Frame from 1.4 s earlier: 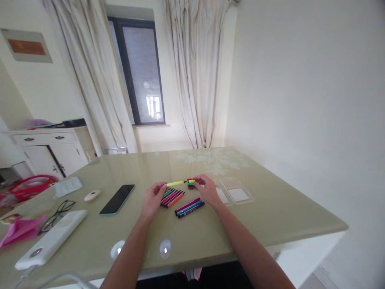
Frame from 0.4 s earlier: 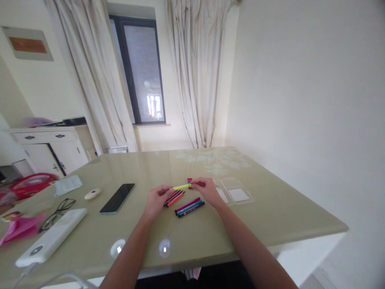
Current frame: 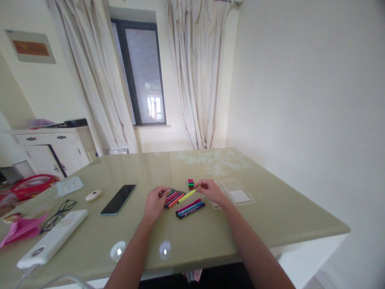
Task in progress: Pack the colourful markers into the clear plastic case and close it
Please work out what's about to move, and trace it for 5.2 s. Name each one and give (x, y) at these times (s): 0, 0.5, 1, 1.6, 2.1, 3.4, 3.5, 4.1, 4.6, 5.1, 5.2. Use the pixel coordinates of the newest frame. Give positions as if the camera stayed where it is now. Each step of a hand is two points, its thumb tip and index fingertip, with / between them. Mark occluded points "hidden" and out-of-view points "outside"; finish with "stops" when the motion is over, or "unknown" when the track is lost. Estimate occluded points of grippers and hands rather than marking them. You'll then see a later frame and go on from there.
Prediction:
yellow marker: (188, 195) (188, 204) stops
brown marker: (165, 193) (162, 193) (160, 194) (160, 188) (177, 188) (186, 200) stops
black marker: hidden hidden (163, 194) (163, 194) (163, 194) (163, 194) (163, 194) (163, 194) (160, 193) (160, 194) (163, 185)
left hand: (170, 188)/(171, 191) (171, 195)/(169, 195) (155, 193)/(155, 195) (156, 190)/(158, 191) (171, 189)/(172, 189) (176, 200)/(175, 200) (175, 199)/(175, 200) (158, 193)/(159, 194) (152, 193)/(153, 197) (151, 195)/(153, 196) (156, 189)/(159, 189)
right hand: (195, 189)/(194, 189) (194, 191)/(191, 192) (194, 190)/(192, 191) (192, 187)/(190, 187) (191, 185)/(189, 183) (196, 195)/(193, 196) (195, 195)/(192, 197) (193, 189)/(192, 189) (193, 187)/(190, 186) stops

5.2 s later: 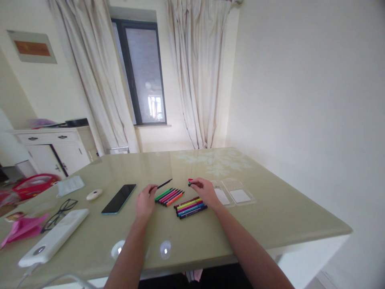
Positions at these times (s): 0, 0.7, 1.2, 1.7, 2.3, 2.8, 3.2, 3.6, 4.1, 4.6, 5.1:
black marker: (164, 185) (179, 187) (182, 189) (186, 196) (183, 198) stops
bright green marker: (164, 194) (164, 194) (164, 194) (164, 194) (164, 194) (176, 183) (178, 187) (182, 188) (187, 199) stops
left hand: (156, 188)/(159, 189) (171, 189)/(173, 189) (174, 191)/(176, 191) (171, 197)/(169, 192) (156, 194)/(157, 196) (166, 189)/(169, 187) (170, 191)/(173, 189) (174, 192)/(176, 191) (171, 197)/(174, 198) (166, 194)/(167, 195) (152, 193)/(153, 195)
right hand: (191, 185)/(190, 183) (191, 183)/(189, 182) (190, 186)/(189, 186) (198, 189)/(196, 189) (192, 186)/(191, 186) (190, 184)/(188, 183) (189, 183)/(187, 183) (189, 185)/(187, 185) (197, 192)/(195, 192) (192, 184)/(192, 184) (192, 183)/(191, 183)

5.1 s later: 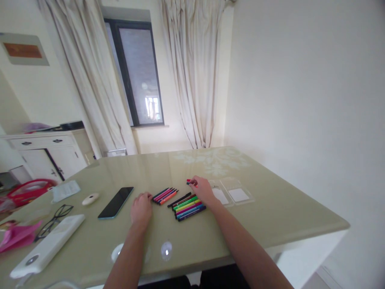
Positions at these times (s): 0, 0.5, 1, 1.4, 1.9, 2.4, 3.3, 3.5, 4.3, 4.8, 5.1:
dark green marker: (159, 193) (160, 194) (174, 186) (174, 186) (174, 185) (175, 186) (177, 187) stops
left hand: (150, 196)/(152, 198) (149, 197)/(151, 196) (164, 190)/(165, 188) (165, 190)/(166, 188) (166, 189)/(167, 187) (166, 189)/(167, 187) (168, 190)/(169, 188) stops

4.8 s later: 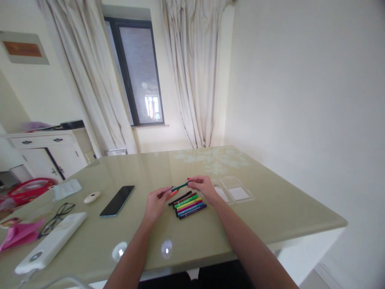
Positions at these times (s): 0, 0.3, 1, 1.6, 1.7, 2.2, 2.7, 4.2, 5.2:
dark green marker: (180, 187) (179, 186) (182, 199) stops
pink marker: (167, 191) (167, 191) (167, 191) (167, 191) (167, 191) (167, 191) (164, 192) (175, 186) (184, 196)
left hand: (171, 190)/(172, 188) (171, 190)/(172, 189) (179, 197)/(181, 195) (179, 199)/(180, 194) (180, 199)/(181, 194) (181, 196)/(184, 189) (155, 194)/(158, 196) (167, 188)/(167, 187) (161, 194)/(162, 194)
right hand: (188, 184)/(188, 181) (187, 183)/(188, 181) (180, 193)/(181, 194) (180, 193)/(181, 196) (180, 194)/(181, 197) (195, 177)/(194, 180) (188, 183)/(189, 184) (185, 181)/(182, 182) (192, 189)/(191, 190)

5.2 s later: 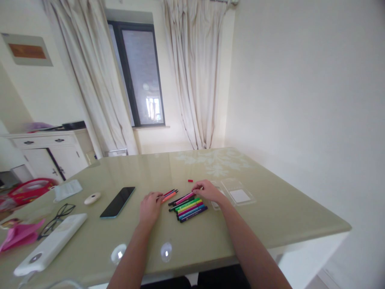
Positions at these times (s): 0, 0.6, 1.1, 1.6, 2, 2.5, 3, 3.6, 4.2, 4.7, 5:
red marker: (169, 193) (165, 192) (171, 185) (175, 187) (177, 189) (189, 195) (194, 190) (193, 195) (192, 194) (190, 194) (193, 177)
royal blue marker: (170, 194) (170, 194) (170, 194) (170, 194) (167, 194) (165, 195) (168, 189) (176, 189) (178, 191) (183, 201) (184, 201)
blue marker cap: hidden hidden hidden hidden hidden hidden (199, 188) (187, 185) hidden hidden hidden
left hand: (162, 195)/(163, 196) (157, 195)/(157, 196) (162, 189)/(164, 190) (166, 190)/(167, 190) (168, 190)/(169, 190) (161, 197)/(160, 197) (164, 190)/(165, 189) (169, 190)/(170, 189) (173, 192)/(173, 190) (178, 200)/(180, 198) (178, 200)/(181, 200)
right hand: (193, 190)/(192, 192) (190, 181)/(188, 182) (185, 182)/(183, 182) (182, 184)/(181, 185) (184, 186)/(183, 186) (197, 185)/(196, 188) (200, 188)/(201, 189) (188, 187)/(186, 185) (185, 187)/(184, 188) (191, 185)/(192, 190) (193, 183)/(191, 182)

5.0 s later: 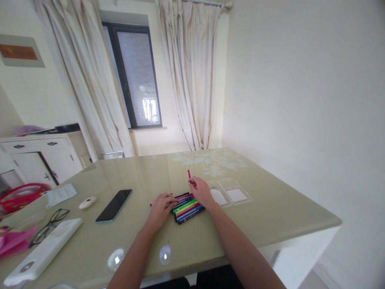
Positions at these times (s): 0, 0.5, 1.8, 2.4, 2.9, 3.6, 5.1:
yellow marker: (186, 208) (186, 208) (186, 208) (186, 208) (193, 204) (186, 192) (179, 196)
black marker: (182, 195) (182, 195) (182, 195) (182, 195) (188, 180) (172, 174) (168, 183)
bright green marker: (185, 206) (185, 206) (185, 206) (185, 206) (192, 200) (185, 189) (177, 195)
red marker: (191, 178) (182, 196) (182, 196) (182, 196) (187, 193) (174, 186) (165, 191)
orange marker: hidden (163, 199) (177, 192) (182, 193) (187, 191) (171, 186) (167, 187)
purple marker: (188, 210) (188, 210) (188, 210) (188, 210) (192, 207) (187, 193) (179, 199)
light blue marker: (189, 213) (189, 213) (189, 213) (189, 213) (191, 211) (186, 195) (179, 203)
dark navy marker: (191, 216) (191, 216) (191, 216) (191, 216) (192, 214) (189, 196) (199, 186)
left hand: (176, 201)/(179, 201) (157, 199)/(157, 199) (169, 195)/(172, 195) (173, 194)/(176, 194) (188, 202)/(186, 191) (189, 195)/(184, 183) (198, 184)/(197, 177)
right hand: (191, 184)/(188, 183) (191, 187)/(188, 186) (186, 186)/(183, 186) (205, 173)/(202, 173) (213, 190)/(211, 182) (199, 181)/(199, 178) (197, 182)/(196, 179)

